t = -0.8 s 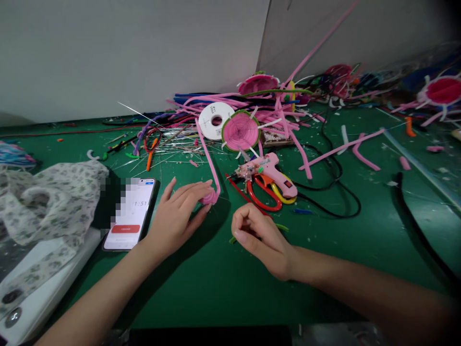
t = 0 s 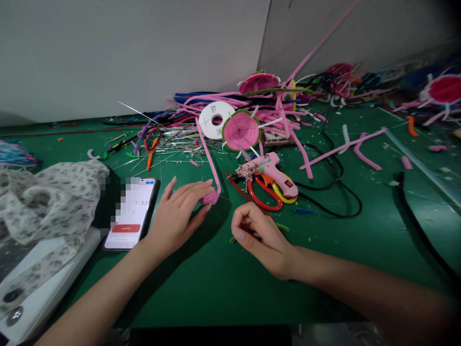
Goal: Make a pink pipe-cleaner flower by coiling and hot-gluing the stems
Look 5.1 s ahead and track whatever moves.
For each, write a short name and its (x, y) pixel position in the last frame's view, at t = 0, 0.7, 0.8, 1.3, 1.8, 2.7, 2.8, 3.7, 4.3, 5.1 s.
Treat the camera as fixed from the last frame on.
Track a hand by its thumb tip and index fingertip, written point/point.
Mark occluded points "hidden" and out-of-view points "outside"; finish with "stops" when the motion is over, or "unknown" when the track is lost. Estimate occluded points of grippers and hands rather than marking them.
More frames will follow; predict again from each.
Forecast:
right hand: (233, 232)/(236, 229) (229, 235)/(225, 229) (229, 234)/(226, 232) (236, 233)/(242, 233) (230, 234)/(233, 231) (227, 232)/(221, 231) (227, 232)/(222, 231) (221, 235)/(224, 234) (219, 237)/(226, 237) (266, 176)/(268, 158)

